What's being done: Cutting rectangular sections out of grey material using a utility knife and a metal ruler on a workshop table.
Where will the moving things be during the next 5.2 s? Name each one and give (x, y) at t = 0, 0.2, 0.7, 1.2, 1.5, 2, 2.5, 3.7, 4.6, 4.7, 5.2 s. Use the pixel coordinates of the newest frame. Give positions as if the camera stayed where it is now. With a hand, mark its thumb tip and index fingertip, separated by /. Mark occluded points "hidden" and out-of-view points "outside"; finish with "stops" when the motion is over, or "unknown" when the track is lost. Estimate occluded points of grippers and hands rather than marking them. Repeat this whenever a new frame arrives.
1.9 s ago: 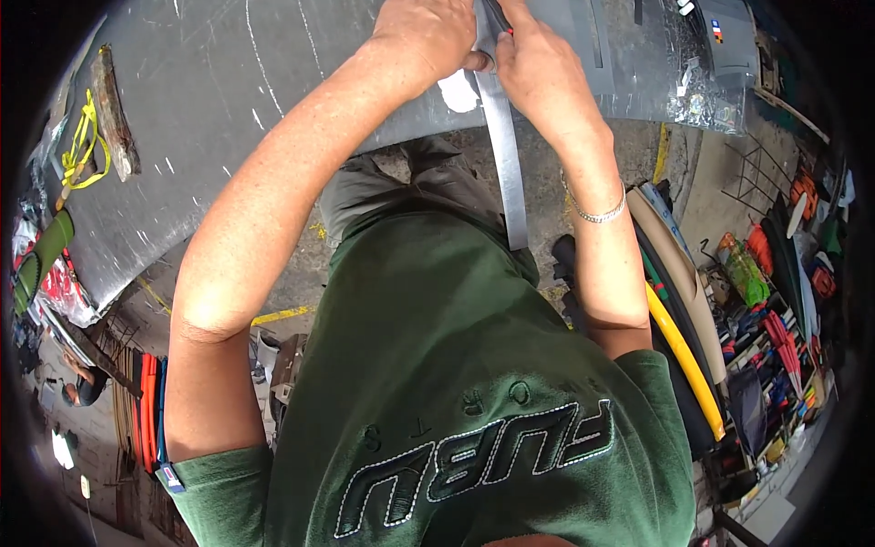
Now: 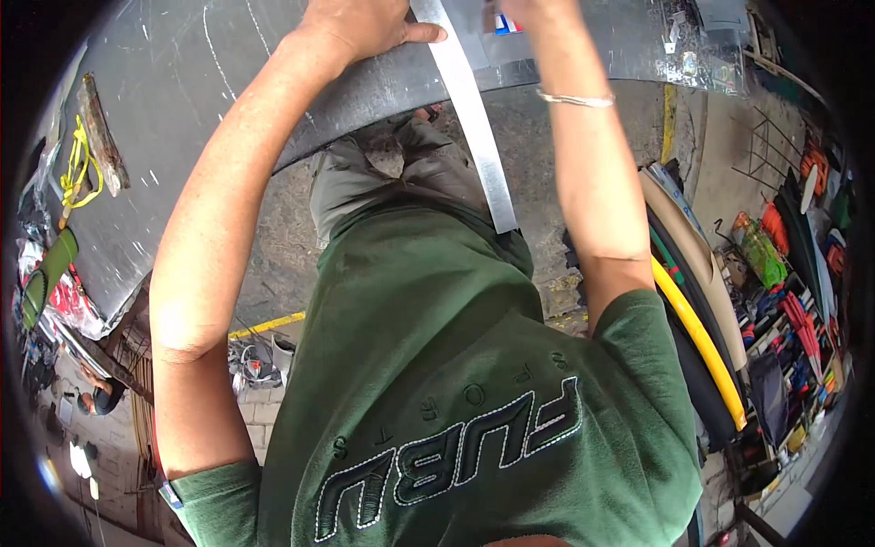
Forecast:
long metal ruler: (465, 96) (469, 98) (482, 104) (495, 111) (477, 107) (488, 110) (487, 104) (451, 15) (578, 40) (557, 37) (451, 23)
utility knife: (489, 16) (494, 28) (493, 31) (501, 36) (475, 30) (489, 34) hidden (504, 132) (588, 140) (571, 134) (504, 151)
right hand: outside outside outside outside outside outside outside (496, 126)/(516, 121) (566, 114)/(559, 121) (548, 112)/(544, 119) (488, 137)/(501, 147)

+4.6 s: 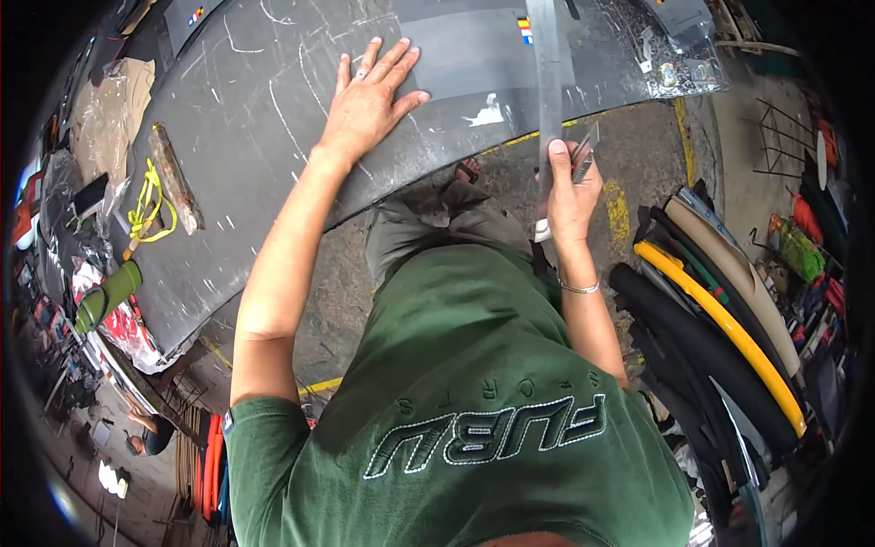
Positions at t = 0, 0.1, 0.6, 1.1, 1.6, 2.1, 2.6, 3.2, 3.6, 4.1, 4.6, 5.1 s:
long metal ruler: (548, 75) (532, 78) (447, 90) (452, 90) (450, 92) (451, 92) (447, 88) (449, 88) (449, 88) (453, 91) stops
utility knife: (584, 160) (568, 159) (519, 191) (519, 145) stops
left hand: (431, 98)/(421, 52) (444, 100)/(426, 53) (434, 71)/(406, 26) (443, 74)/(414, 18) (432, 74)/(410, 22) (435, 72)/(411, 20) (439, 73)/(412, 25) (440, 74)/(414, 23) (441, 73)/(414, 26) (441, 72)/(417, 24) (430, 82)/(405, 37) (437, 76)/(410, 24)
right hand: (558, 143)/(556, 151) (543, 146)/(543, 153) (503, 182)/(517, 188) (488, 148)/(496, 163) (486, 147)/(496, 167) stops

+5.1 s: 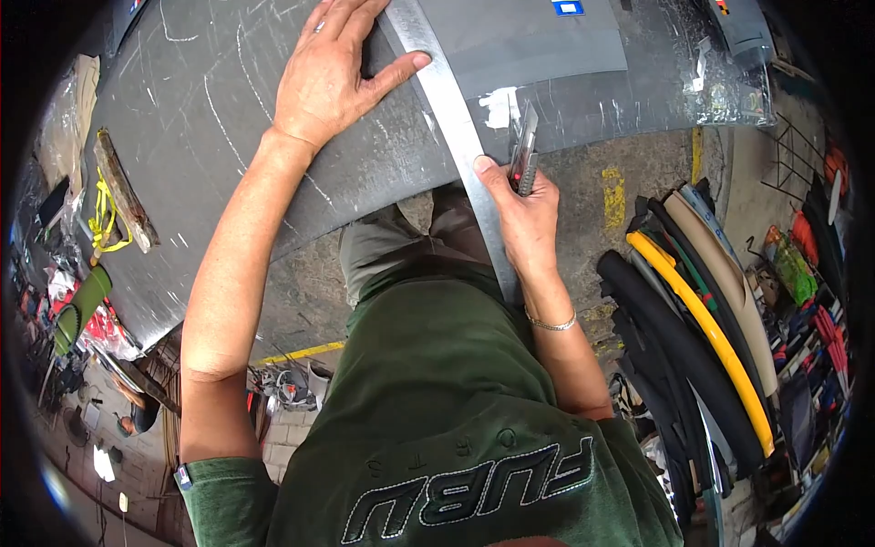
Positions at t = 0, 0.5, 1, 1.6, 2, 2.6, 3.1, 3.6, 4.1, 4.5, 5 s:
long metal ruler: (442, 90) (443, 91) (449, 97) (460, 121) (460, 126) (460, 127) (460, 128) (461, 129) (463, 131) (466, 135) (457, 137)
utility knife: (525, 163) (525, 160) (525, 161) (489, 124) (488, 123) (486, 123) (482, 123) (483, 118) (484, 125) (565, 138) (668, 37)
right hand: (484, 162)/(497, 188) (485, 159)/(499, 189) (489, 160)/(502, 189) (504, 160)/(502, 105) (505, 160)/(501, 102) (503, 162)/(499, 98) (497, 166)/(494, 100) (507, 162)/(492, 96) (510, 163)/(493, 101) (541, 146)/(560, 87) (587, 37)/(582, 32)

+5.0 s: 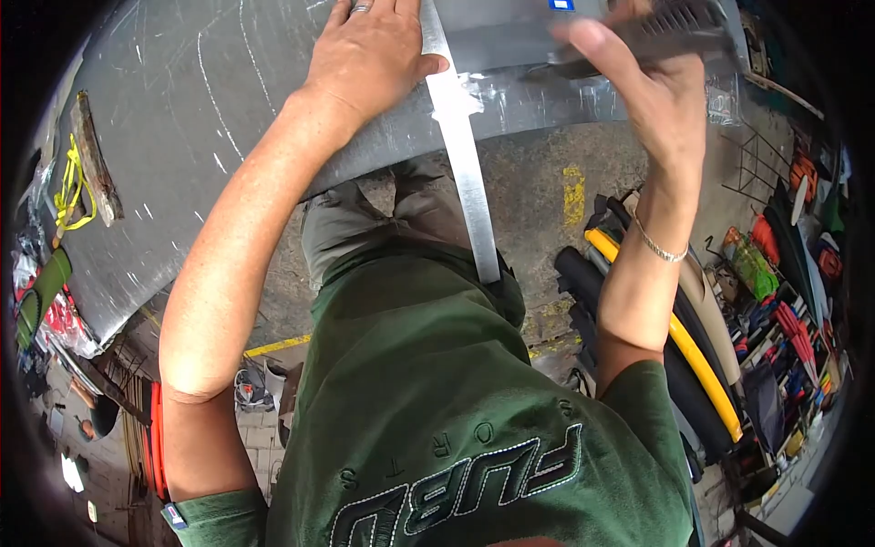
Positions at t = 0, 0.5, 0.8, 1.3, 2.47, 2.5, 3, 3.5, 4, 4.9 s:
long metal ruler: (450, 107) (455, 110) hidden hidden (457, 116) (456, 117) (459, 118) (448, 81) (442, 62) (611, 66)
utility knife: (656, 34) (466, 27) (458, 29) (458, 31) (458, 36) (458, 36) (458, 37) (547, 10) (631, 204) (614, 222)
grey slotted fabric panel with flag patch: (517, 30) (517, 30) (517, 30) (517, 30) (517, 30) (517, 30) (517, 30) (517, 30) (516, 2) outside
left hand: (456, 68)/outside (436, 62)/outside unknown
right hand: (587, 25)/(579, 24) outside outside outside outside outside outside outside (607, 234)/(624, 190) (609, 210)/(599, 217)

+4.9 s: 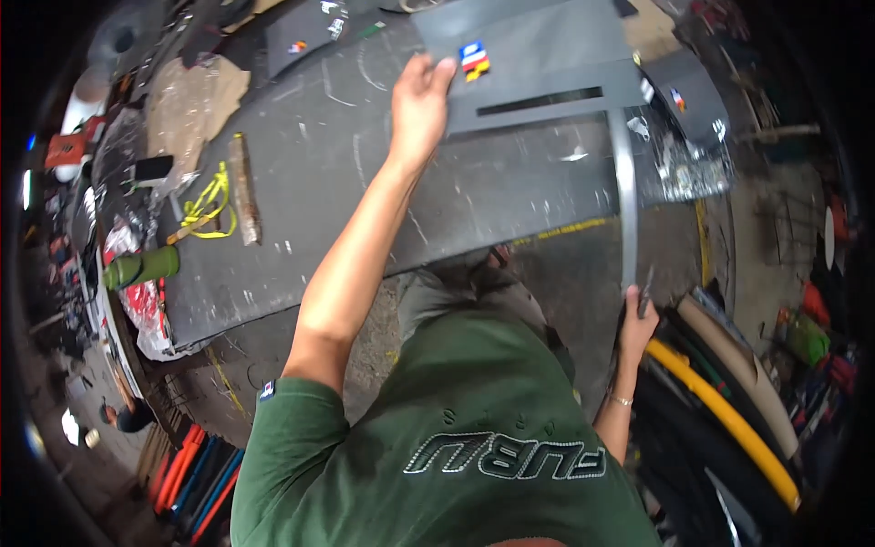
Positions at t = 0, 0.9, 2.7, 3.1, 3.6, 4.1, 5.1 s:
long metal ruler: (625, 171) (496, 183) (501, 200) (502, 200) (496, 192) stops
utility knife: (644, 297) (543, 272) (553, 243) (552, 244) (553, 253) stops
grey slotted fabric panel with flag patch: (533, 62) (550, 161) stops
left hand: (457, 62)/(450, 63) (485, 158)/(466, 117) unknown
right hand: (638, 287)/(633, 296) (533, 261)/(543, 270) (531, 238)/(536, 248) (532, 238)/(535, 243) (532, 246)/(538, 252) (532, 245)/(540, 255) (533, 252)/(540, 263)

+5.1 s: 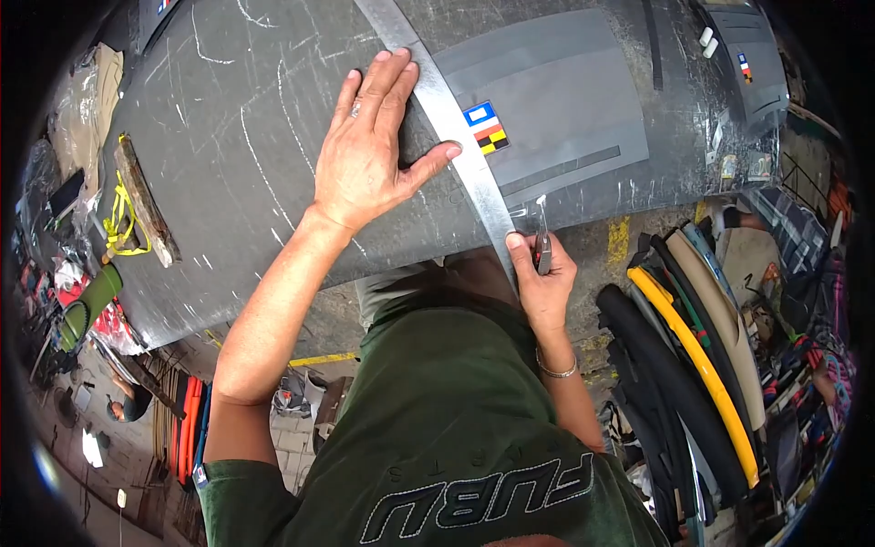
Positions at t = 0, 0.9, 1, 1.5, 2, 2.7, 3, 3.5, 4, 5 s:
long metal ruler: (462, 148) (470, 154) (473, 162) (475, 161) (471, 159) (473, 157) (471, 160) (470, 158) (469, 147) (474, 149)
utility knife: (543, 246) (546, 235) (543, 236) (544, 236) (546, 239) (544, 241) (544, 241) (543, 241) (549, 250) (555, 260)
left hand: (461, 153)/(417, 66) (445, 123)/(420, 58) (456, 140)/(417, 62) (467, 136)/(408, 53) (471, 157)/(384, 47) unknown
right hand: (514, 237)/(522, 248) (517, 225)/(524, 237) (516, 225)/(523, 234) (516, 228)/(523, 235) (518, 227)/(526, 240) (515, 229)/(524, 240) (516, 229)/(525, 243) (516, 231)/(525, 244) (520, 239)/(529, 255) (525, 253)/(534, 266)

